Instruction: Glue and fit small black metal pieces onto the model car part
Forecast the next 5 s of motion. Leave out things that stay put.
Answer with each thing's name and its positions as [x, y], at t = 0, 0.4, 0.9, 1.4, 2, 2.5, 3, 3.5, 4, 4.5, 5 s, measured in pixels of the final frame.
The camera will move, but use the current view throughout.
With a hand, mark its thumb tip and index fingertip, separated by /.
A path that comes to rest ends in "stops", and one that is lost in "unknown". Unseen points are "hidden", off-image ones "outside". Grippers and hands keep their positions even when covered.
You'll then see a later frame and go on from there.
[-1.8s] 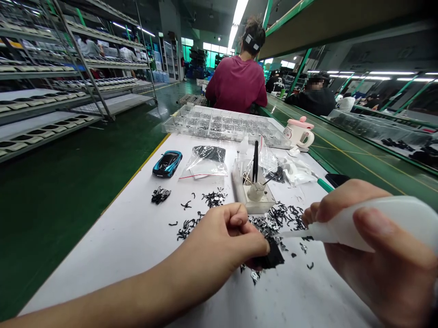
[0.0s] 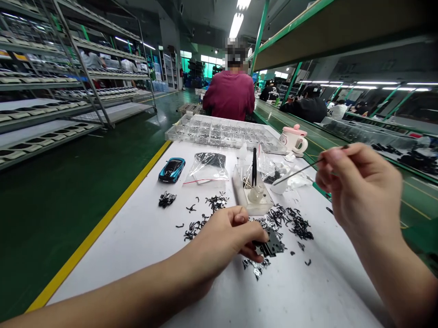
black and silver model car part: [268, 242] [268, 242] [269, 242] [269, 242] [269, 244] [267, 240] [262, 227] [267, 219] [278, 216] [269, 210] [267, 207]
thin metal pick tool: [305, 169] [298, 193] [298, 194] [297, 195] [299, 193] [299, 189] [288, 174] [267, 182] stops
left hand: [272, 240]/[237, 227] [271, 238]/[239, 228] [272, 235]/[237, 227] [277, 234]/[238, 227] [276, 237]/[241, 229] [271, 231]/[237, 225] [267, 227]/[235, 222] [262, 222]/[243, 237] [262, 227]/[247, 253] [268, 227]/[255, 225] [264, 218]/[261, 203]
right hand: [313, 154]/[323, 167] [306, 168]/[313, 186] [306, 168]/[314, 188] [302, 169]/[311, 188] [303, 167]/[313, 185] [308, 164]/[314, 180] [300, 168]/[303, 178] [276, 182]/[274, 169] [279, 226]/[280, 211] [278, 225]/[280, 213] [278, 223]/[278, 206]

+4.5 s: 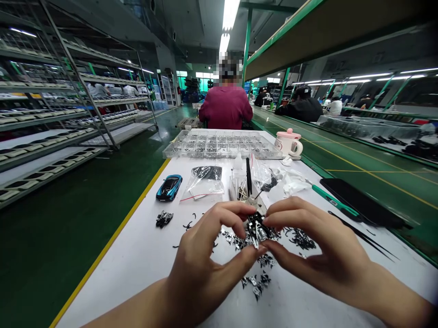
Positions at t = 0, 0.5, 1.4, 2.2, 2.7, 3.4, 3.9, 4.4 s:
white plastic glue bottle: [277, 192] [277, 192] [298, 177] [368, 227] [355, 230] [337, 227] [340, 227] [333, 226]
black and silver model car part: [255, 229] [254, 225] [253, 229] [255, 229] [261, 232] [264, 235] stops
left hand: [256, 245]/[240, 246] [253, 236]/[247, 222] [257, 241]/[247, 221] [261, 242]/[247, 223] [263, 240]/[250, 223] [269, 249]/[256, 230] [272, 250]/[258, 229] [272, 248]/[257, 228]
right hand: [266, 243]/[264, 231] [267, 240]/[262, 225] [292, 169]/[306, 166] [357, 224]/[344, 230] [351, 218]/[319, 227] [326, 213]/[308, 232] [296, 223]/[296, 212] [316, 207]/[306, 235]

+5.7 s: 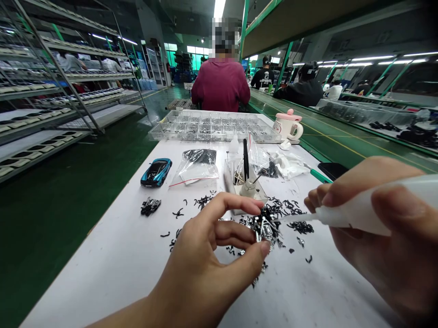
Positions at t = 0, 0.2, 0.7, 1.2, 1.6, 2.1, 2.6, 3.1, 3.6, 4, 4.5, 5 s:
white plastic glue bottle: [376, 209] [379, 141] [290, 166] [279, 173] [274, 182] stops
black and silver model car part: [265, 227] [259, 217] [245, 200] [246, 201] [247, 202] [246, 203] [231, 184] [236, 191] [235, 191] [227, 182] [228, 185] [228, 186]
thin metal pick tool: [257, 179] [257, 179] [257, 179] [257, 179] [257, 179] [255, 180] [258, 237] [254, 240] [253, 240] [292, 167] [253, 182] [253, 182]
left hand: [271, 241]/[260, 221] [263, 226]/[249, 211] [253, 205]/[238, 192] [254, 206]/[239, 195] [253, 209]/[239, 196] [253, 210]/[239, 196] [234, 189]/[219, 181] [240, 198]/[224, 188] [241, 199]/[225, 187] [229, 186]/[215, 179] [232, 191]/[218, 182] [234, 192]/[217, 183]
right hand: [378, 183]/[337, 219] [335, 138]/[324, 132] [282, 159]/[281, 154] [275, 174]/[279, 171] [267, 172]/[268, 166] [257, 169]/[268, 178] [249, 211]/[267, 213] [244, 214]/[262, 217] [244, 214]/[263, 217] [305, 154]/[317, 167] [250, 260]/[250, 272] [253, 261]/[249, 277]

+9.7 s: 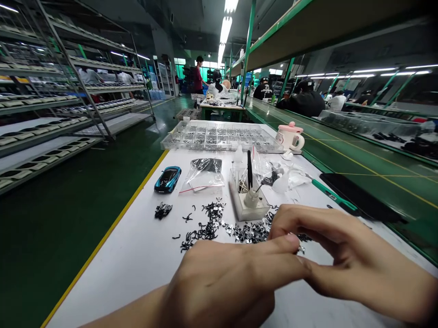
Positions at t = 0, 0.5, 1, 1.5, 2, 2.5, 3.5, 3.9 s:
black and silver model car part: hidden [276, 232] [273, 227] [273, 232] [270, 243] [260, 214] [269, 221] [269, 220]
left hand: [288, 257]/[306, 222] [270, 265]/[275, 224] [272, 249]/[260, 208] [276, 232]/[269, 212] [271, 237]/[261, 215] [264, 233]/[246, 195] [269, 212]/[274, 200] [273, 232]/[271, 209]
right hand: [287, 258]/[284, 261] [269, 239]/[269, 233] [281, 218]/[271, 210] [280, 230]/[274, 230] [274, 233]/[261, 236] [285, 199]/[278, 214] [281, 237]/[276, 221] [278, 239]/[269, 230]

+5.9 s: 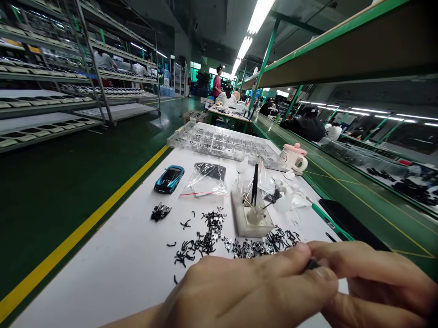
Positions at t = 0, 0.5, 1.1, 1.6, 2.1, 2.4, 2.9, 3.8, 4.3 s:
black and silver model car part: [312, 265] [303, 258] [294, 285] [294, 258] [294, 252] [300, 254] [301, 254] [290, 254] [288, 256]

